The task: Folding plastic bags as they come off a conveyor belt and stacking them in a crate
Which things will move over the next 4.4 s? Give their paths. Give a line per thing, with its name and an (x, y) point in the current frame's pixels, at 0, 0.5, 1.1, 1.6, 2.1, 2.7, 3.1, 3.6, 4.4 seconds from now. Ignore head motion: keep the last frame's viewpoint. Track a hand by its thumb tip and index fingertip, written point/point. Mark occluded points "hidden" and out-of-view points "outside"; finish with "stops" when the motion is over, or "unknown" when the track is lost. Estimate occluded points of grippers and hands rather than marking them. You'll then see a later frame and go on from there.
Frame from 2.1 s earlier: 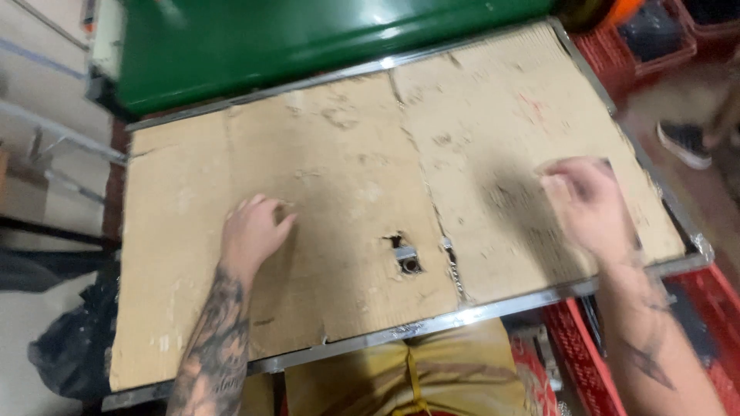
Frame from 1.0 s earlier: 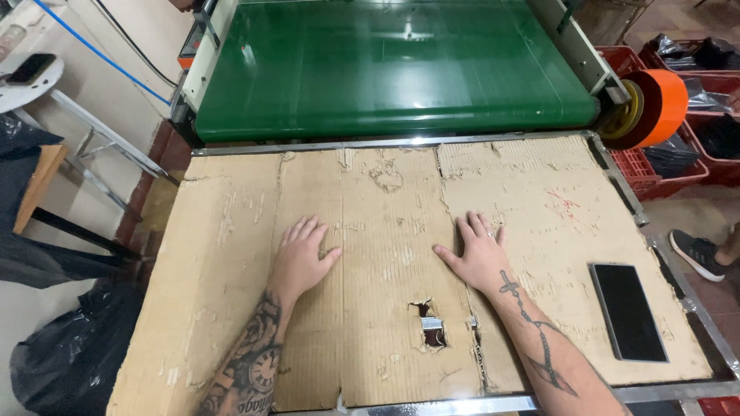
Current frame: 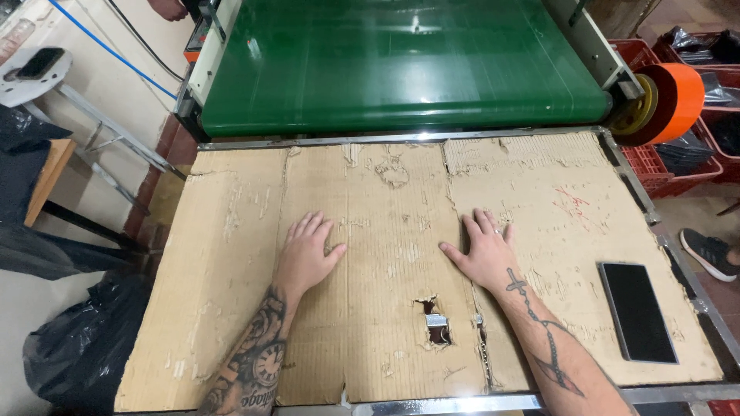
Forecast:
black plastic bag bundle: hidden hidden hidden hidden (332, 27) (316, 101) (301, 155) (321, 322) (345, 291)
black plastic bag bundle: hidden hidden hidden hidden (455, 30) (499, 94) (517, 205) stops
left hand: (345, 245)/(331, 223) (345, 245)/(331, 223) (344, 246)/(331, 225) (349, 129)/(342, 129) (326, 121)/(331, 126) (315, 110)/(313, 123) (309, 186)/(301, 186) outside/(231, 409) (246, 257)/(238, 252)
right hand: (441, 244)/(463, 219) (440, 243)/(463, 219) (439, 245)/(463, 221) (448, 129)/(453, 128) (476, 122)/(471, 126) (502, 139)/(508, 140) (419, 323)/(426, 287) (437, 378)/(428, 376) (401, 236)/(418, 231)

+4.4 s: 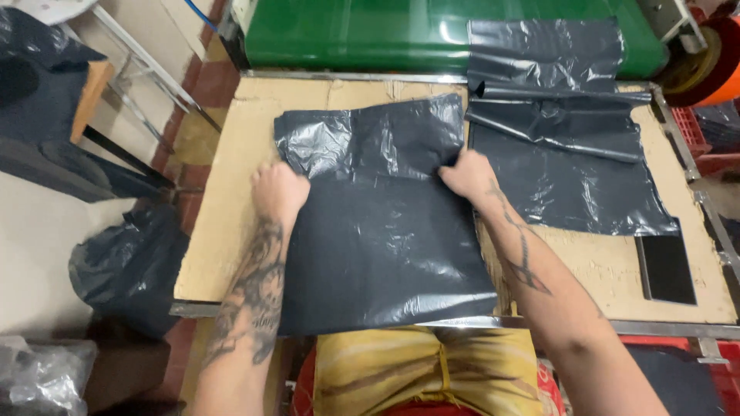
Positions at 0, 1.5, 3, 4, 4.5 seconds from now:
black plastic bag bundle: (382, 220) (388, 215) (321, 193) (321, 205) (321, 205)
black plastic bag bundle: (557, 133) (557, 133) (557, 133) (596, 241) (495, 263)
left hand: (293, 178)/(284, 173) (334, 246)/(282, 223) (417, 191)/(410, 171) (516, 319)/(502, 317) unknown
right hand: (441, 170)/(456, 169) (324, 187)/(357, 153) (521, 287)/(514, 278) (616, 327)/(659, 306) (708, 353)/(666, 333)

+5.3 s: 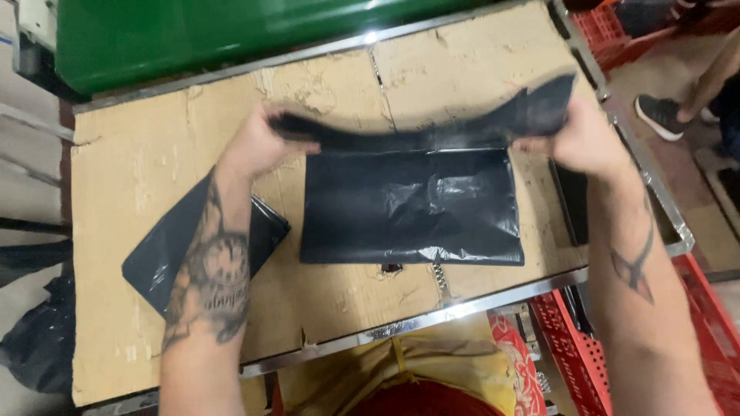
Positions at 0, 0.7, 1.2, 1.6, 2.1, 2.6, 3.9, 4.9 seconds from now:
black plastic bag bundle: (413, 179) (410, 197) (446, 210) (418, 225) (415, 212) (229, 228) (238, 244) outside
left hand: (317, 147)/(311, 129) (351, 197)/(324, 167) (395, 245)/(387, 245) (451, 274)/(422, 239) (354, 255)/(343, 226) (150, 256)/(124, 247) (201, 228)/(177, 221) (511, 247)/(527, 220)
right hand: (517, 153)/(517, 110) (446, 185)/(482, 147) (404, 142)/(418, 138) (423, 196)/(409, 181) (421, 186)/(432, 177) (236, 218)/(240, 177) (220, 216)/(229, 155) outside

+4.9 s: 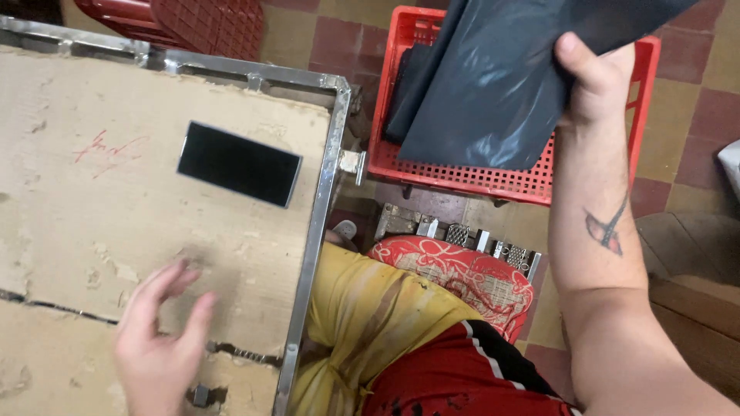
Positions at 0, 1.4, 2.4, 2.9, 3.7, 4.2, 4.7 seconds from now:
black plastic bag bundle: (509, 69) (422, 99) stops
left hand: (208, 297)/(183, 269) outside outside outside stops

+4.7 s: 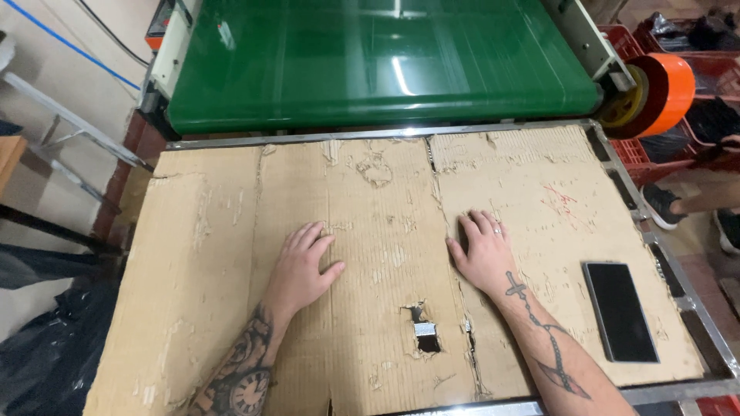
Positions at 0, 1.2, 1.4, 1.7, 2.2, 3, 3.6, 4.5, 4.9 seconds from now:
black plastic bag bundle: hidden hidden hidden (304, 20) (301, 66) outside (339, 290) (329, 306) (338, 310)
black plastic bag bundle: hidden hidden hidden hidden (474, 62) (503, 220) stops
left hand: (342, 265)/(332, 240) (317, 123)/(315, 123) (323, 128)/(320, 128) (307, 114)/(311, 118) (284, 115)/(289, 124) outside (242, 236)/(234, 235) (318, 299)/(296, 269) (279, 360)/(234, 352)
right hand: (448, 240)/(459, 218) (450, 119)/(452, 124) (454, 117)/(455, 121) (467, 109)/(463, 114) (489, 109)/(482, 111) outside (384, 216)/(398, 206) (357, 289)/(358, 252) (260, 286)/(300, 244)

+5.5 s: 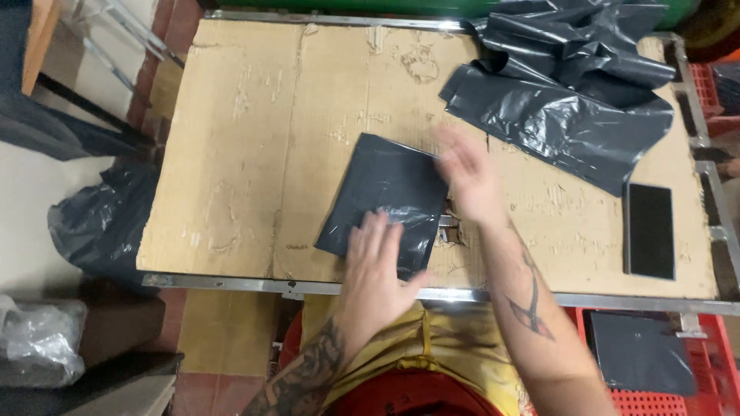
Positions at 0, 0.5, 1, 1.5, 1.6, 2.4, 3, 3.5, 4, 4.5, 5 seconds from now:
black plastic bag bundle: (385, 202) (333, 212) (313, 199) stops
black plastic bag bundle: (567, 90) (567, 90) (573, 77) (650, 190) (631, 185) (535, 224) (497, 171) (520, 157) (506, 190) (514, 197) (519, 218)
left hand: (428, 278)/(398, 228) (293, 197)/(287, 182) (545, 118)/(561, 97) (472, 280)/(548, 210) (440, 228)/(509, 204) unknown
right hand: (444, 156)/(434, 137) (403, 219)/(408, 178) (483, 249)/(490, 240) (547, 229)/(533, 212) (560, 244)/(549, 222) outside (562, 130)/(585, 128) (611, 152)/(618, 129) (543, 195)/(537, 171) (440, 139)/(485, 110) (625, 172)/(580, 159)

